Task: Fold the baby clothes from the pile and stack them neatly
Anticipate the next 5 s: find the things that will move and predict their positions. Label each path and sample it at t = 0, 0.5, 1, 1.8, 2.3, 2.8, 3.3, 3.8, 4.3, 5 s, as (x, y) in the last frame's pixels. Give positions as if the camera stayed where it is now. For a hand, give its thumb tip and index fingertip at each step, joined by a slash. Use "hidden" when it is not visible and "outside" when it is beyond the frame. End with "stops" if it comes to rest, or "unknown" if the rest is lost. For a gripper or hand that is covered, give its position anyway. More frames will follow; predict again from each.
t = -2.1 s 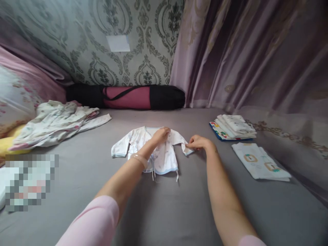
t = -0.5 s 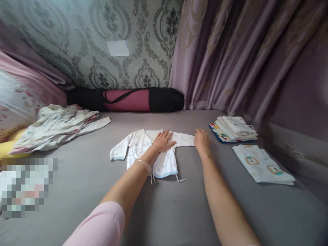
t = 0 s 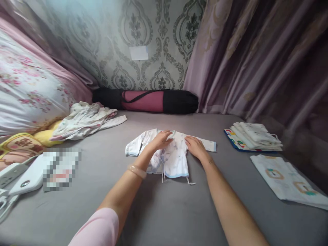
white baby shirt with blue trim: (168, 153) (163, 152) (163, 151) (163, 152) (162, 152) (162, 152) (161, 152) (161, 152) (163, 151) (165, 151)
left hand: (172, 139)/(173, 133) (180, 141)/(183, 132) (183, 144)/(185, 139) (137, 144)/(137, 145) (138, 154)/(135, 150) (137, 157)/(135, 152) (132, 153)/(134, 151) (138, 158)/(136, 153) (121, 134)/(119, 135) (118, 135)/(119, 132)
right hand: (187, 142)/(184, 139) (186, 140)/(183, 133) (197, 141)/(203, 138) (181, 137)/(178, 135) (161, 136)/(162, 137) (162, 137)/(161, 133) (158, 132)/(160, 132) (156, 130)/(158, 132) (157, 131)/(155, 131) (155, 132)/(153, 131)

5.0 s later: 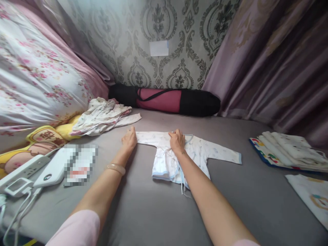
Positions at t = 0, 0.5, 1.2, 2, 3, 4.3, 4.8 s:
left hand: (133, 135)/(134, 131) (141, 132)/(142, 130) (157, 140)/(156, 134) (143, 137)/(143, 131) (173, 172)/(174, 173) (159, 169)/(157, 164) (154, 169)/(154, 167)
right hand: (171, 135)/(168, 134) (169, 135)/(164, 134) (168, 137)/(163, 135) (180, 137)/(174, 134) (184, 170)/(186, 173) (177, 164)/(180, 167) (182, 154)/(182, 157)

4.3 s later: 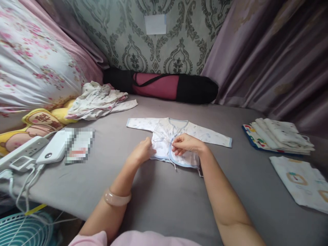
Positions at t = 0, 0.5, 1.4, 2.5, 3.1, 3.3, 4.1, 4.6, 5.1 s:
left hand: (154, 151)/(152, 146) (149, 150)/(149, 149) (153, 156)/(155, 149) (172, 148)/(170, 151) (170, 151)/(167, 153) (169, 152)/(167, 153) (169, 152)/(167, 154) (170, 152)/(172, 147) (176, 158)/(179, 147)
right hand: (170, 146)/(173, 148) (176, 137)/(176, 140) (177, 125)/(176, 127) (183, 126)/(181, 126) (179, 122)/(178, 125) (172, 122)/(174, 123) (183, 126)/(181, 125) (196, 164)/(197, 163) (200, 165)/(199, 160)

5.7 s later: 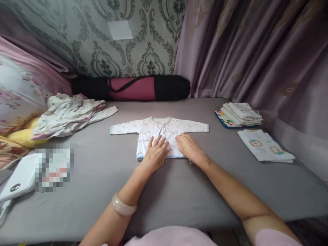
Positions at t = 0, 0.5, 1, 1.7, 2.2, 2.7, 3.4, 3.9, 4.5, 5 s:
left hand: (167, 151)/(169, 143) (165, 153)/(164, 143) (159, 145)/(160, 138) (137, 144)/(135, 149) (136, 157)/(133, 159) (135, 148)/(133, 151) (157, 154)/(152, 155) (155, 143)/(152, 147) (149, 140)/(151, 135) (151, 144)/(153, 137)
right hand: (178, 140)/(175, 143) (174, 146)/(176, 136) (166, 133)/(168, 125) (170, 180)/(166, 163) (140, 155)/(140, 142) (138, 181)/(134, 172) (170, 149)/(167, 152) (184, 128)/(183, 124) (178, 130)/(178, 124) (151, 127)/(154, 128)

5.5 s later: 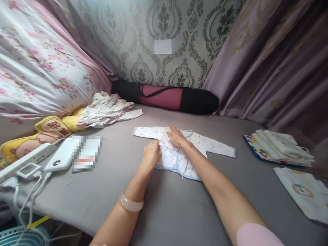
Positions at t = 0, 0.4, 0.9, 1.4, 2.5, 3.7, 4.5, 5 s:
left hand: (158, 146)/(161, 144) (156, 147)/(158, 147) (162, 147)/(161, 147) (167, 151)/(168, 150) (198, 145)/(201, 140) (205, 152)/(203, 139) (176, 137)/(177, 133) (177, 139)/(179, 135)
right hand: (167, 133)/(169, 128) (184, 146)/(187, 137) (213, 154)/(213, 160) (207, 145)/(203, 145) (230, 150)/(229, 149) (216, 129)/(215, 127) (194, 132)/(194, 127) (198, 135)/(194, 132)

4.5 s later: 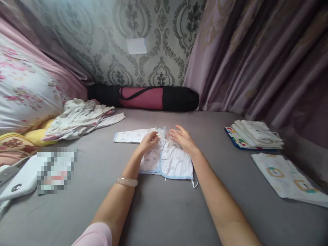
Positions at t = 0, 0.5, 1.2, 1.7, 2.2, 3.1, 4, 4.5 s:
left hand: (158, 138)/(159, 134) (159, 139)/(161, 135) (162, 140)/(164, 138) (164, 141)/(166, 136) (166, 144)/(166, 138) (129, 133)/(130, 130) (118, 136)/(116, 138) (118, 126)/(116, 127)
right hand: (174, 130)/(175, 125) (180, 133)/(176, 131) (186, 137)/(185, 137) (177, 136)/(175, 131) (172, 141)/(174, 134) (164, 146)/(163, 138) (145, 134)/(147, 129) (144, 136)/(148, 129)

